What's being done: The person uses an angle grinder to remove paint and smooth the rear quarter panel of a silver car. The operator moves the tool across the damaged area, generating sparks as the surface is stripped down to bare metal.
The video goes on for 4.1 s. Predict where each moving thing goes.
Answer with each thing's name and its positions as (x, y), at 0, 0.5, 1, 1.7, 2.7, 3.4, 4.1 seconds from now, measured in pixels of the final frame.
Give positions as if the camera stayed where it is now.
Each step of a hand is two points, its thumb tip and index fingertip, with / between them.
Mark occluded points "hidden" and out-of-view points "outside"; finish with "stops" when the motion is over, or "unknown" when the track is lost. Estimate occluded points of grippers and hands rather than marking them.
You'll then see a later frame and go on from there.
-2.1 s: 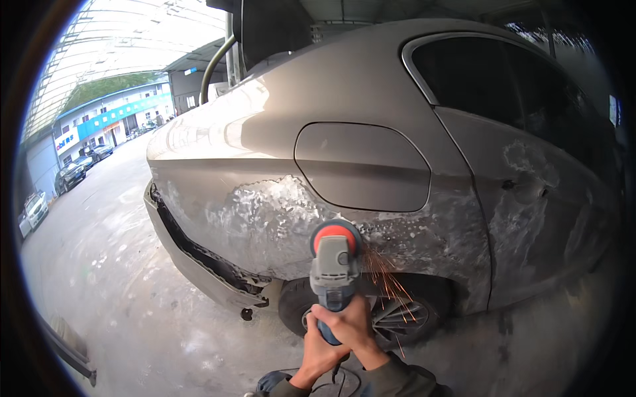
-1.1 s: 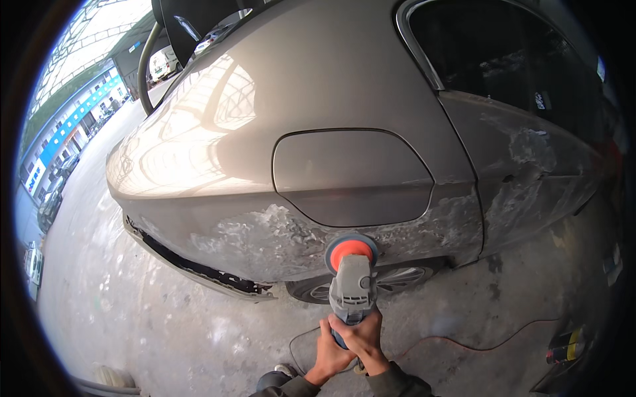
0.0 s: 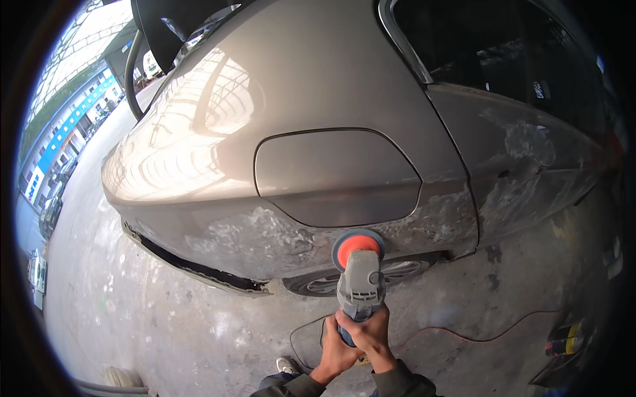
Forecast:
grey and blue angle grinder with red disc: (360, 284) (364, 283) (348, 284) (336, 289) (327, 291) (342, 287) (341, 287)
left hand: (371, 339)/(340, 313) (371, 341)/(340, 313) (361, 343)/(329, 318) (354, 345)/(322, 323) (348, 347)/(314, 321) (353, 344)/(322, 316) (347, 340)/(318, 311)
right hand: (338, 314)/(351, 295) (340, 314)/(353, 294) (325, 316)/(340, 295) (315, 319)/(333, 294) (309, 321)/(327, 293) (319, 315)/(330, 300) (317, 313)/(329, 296)

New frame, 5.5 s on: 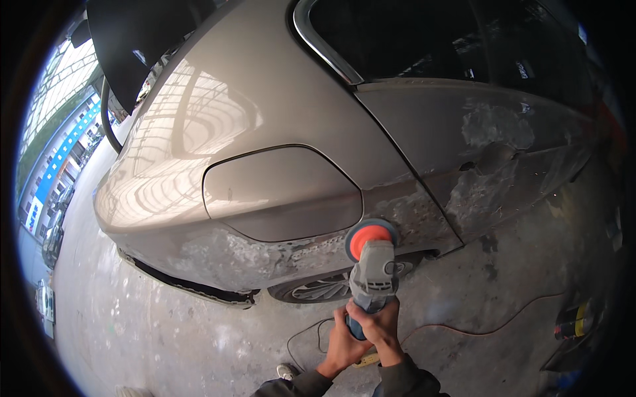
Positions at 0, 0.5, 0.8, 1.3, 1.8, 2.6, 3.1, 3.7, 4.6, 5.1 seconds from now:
grey and blue angle grinder with red disc: (374, 276) (373, 280) (370, 279) (367, 284) (349, 293) (385, 273) (360, 272) (372, 261) (398, 255) (371, 260)
left hand: (381, 334)/(347, 305) (381, 336)/(351, 312) (378, 336)/(348, 313) (377, 342)/(346, 318) (374, 344)/(342, 322) (401, 323)/(365, 300) (380, 327)/(345, 302) (391, 315)/(357, 293) (401, 312)/(372, 287) (381, 310)/(350, 289)
right hand: (349, 306)/(359, 289) (350, 310)/(361, 290) (347, 310)/(359, 290) (345, 315)/(357, 294) (337, 322)/(351, 293) (369, 302)/(373, 289) (348, 307)/(354, 285) (357, 294)/(364, 276) (376, 286)/(381, 273) (352, 292)/(356, 280)

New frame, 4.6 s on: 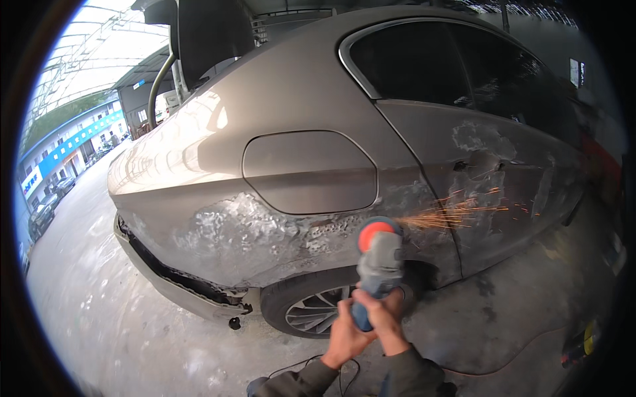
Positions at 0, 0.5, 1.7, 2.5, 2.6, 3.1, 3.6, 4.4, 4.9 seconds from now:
grey and blue angle grinder with red disc: (380, 267) (353, 269) (290, 283) (317, 285) (324, 284) (338, 284) (318, 276) (297, 270) (271, 265)
left hand: (382, 327)/(352, 302) (361, 326)/(330, 302) (327, 327)/(299, 310) (331, 333)/(298, 311) (336, 333)/(304, 310) (345, 335)/(317, 312) (330, 329)/(302, 308) (320, 324)/(290, 306) (309, 317)/(279, 300)
right hand: (357, 292)/(363, 283) (332, 296)/(338, 287) (285, 311)/(295, 297) (293, 315)/(300, 302) (299, 314)/(306, 303) (311, 312)/(318, 300) (293, 304)/(299, 299) (276, 300)/(284, 295) (262, 292)/(275, 277)

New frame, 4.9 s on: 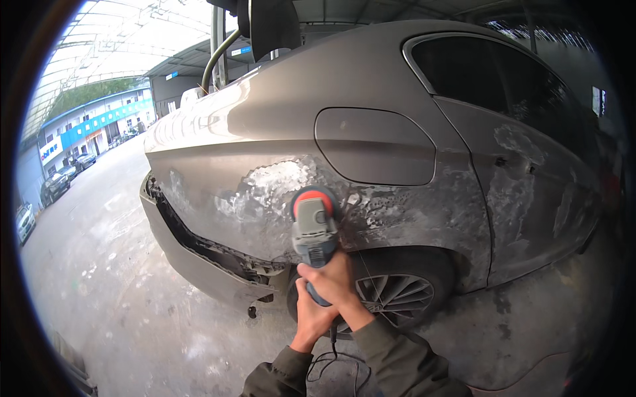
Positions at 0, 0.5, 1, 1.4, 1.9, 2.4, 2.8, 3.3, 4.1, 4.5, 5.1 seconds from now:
grey and blue angle grinder with red disc: (315, 237) (320, 248) (357, 244) (332, 253) (434, 263) (407, 261) (327, 289) (391, 273) (336, 277) (342, 274) (343, 278)
left hand: (348, 297)/(316, 278) (357, 307)/(324, 286) (385, 305)/(352, 285) (364, 312)/(330, 291) (421, 317)/(398, 291) (397, 321)/(372, 295) (357, 335)/(327, 318) (380, 322)/(359, 299) (354, 317)/(330, 302) (358, 312)/(337, 298) (354, 316)/(336, 303)
right hand: (304, 264)/(317, 252) (314, 275)/(325, 262) (348, 272)/(356, 262) (327, 284)/(335, 272) (411, 281)/(415, 273) (382, 285)/(386, 277) (325, 317)/(334, 297) (364, 299)/(371, 287) (324, 303)/(332, 292) (327, 301)/(335, 289) (322, 302)/(331, 293)

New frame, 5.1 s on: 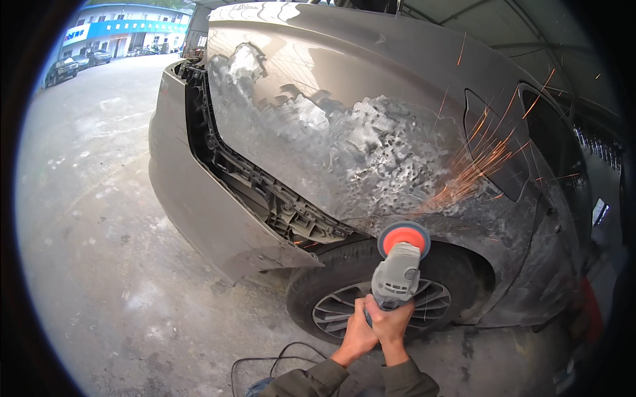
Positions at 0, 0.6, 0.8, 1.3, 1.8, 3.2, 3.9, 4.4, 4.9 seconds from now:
grey and blue angle grinder with red disc: (396, 273) (392, 275) (372, 268) (386, 279) (376, 274) (416, 259) (413, 253) stops
left hand: (388, 320)/(367, 299) (381, 325)/(359, 301) (377, 321)/(353, 297) (382, 328)/(359, 306) (380, 328)/(357, 305) (423, 306)/(405, 287) (425, 303)/(406, 282) (428, 305)/(411, 283) (422, 303)/(403, 282)
right hand: (368, 295)/(381, 286) (358, 297)/(374, 286) (350, 294)/(365, 283) (357, 301)/(373, 289) (353, 301)/(370, 288) (389, 290)/(413, 265) (386, 287)/(408, 260) (386, 288)/(409, 261) (385, 284)/(404, 264)

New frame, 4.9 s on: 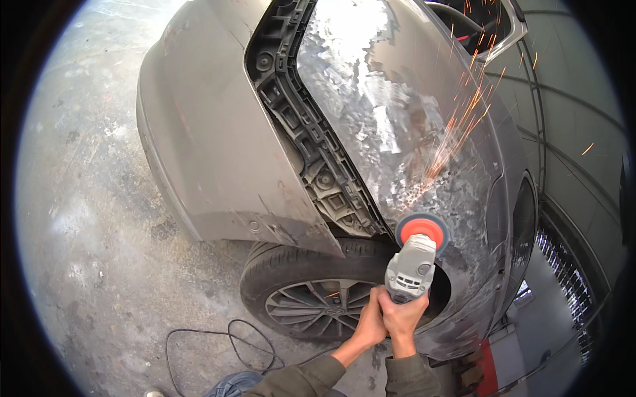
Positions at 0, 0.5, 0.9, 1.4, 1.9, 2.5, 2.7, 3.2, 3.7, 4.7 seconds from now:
grey and blue angle grinder with red disc: (411, 266) (403, 261) (411, 264) (392, 279) (377, 279) (380, 276) (378, 275) (384, 262) (378, 259) (396, 257)
left hand: (398, 312)/(384, 288) (391, 310)/(375, 287) (394, 320)/(374, 296) (375, 330)/(356, 307) (361, 327)/(342, 301) (364, 328)/(342, 298) (363, 327)/(344, 302) (377, 324)/(352, 299) (364, 323)/(336, 297) (374, 320)/(351, 285)
right hand: (382, 288)/(403, 274) (375, 286)/(398, 269) (385, 286)/(395, 279) (370, 301)/(379, 292) (358, 300)/(375, 284) (359, 299)/(376, 283) (360, 299)/(377, 284) (369, 291)/(383, 276) (361, 286)/(371, 268) (374, 268)/(379, 263)

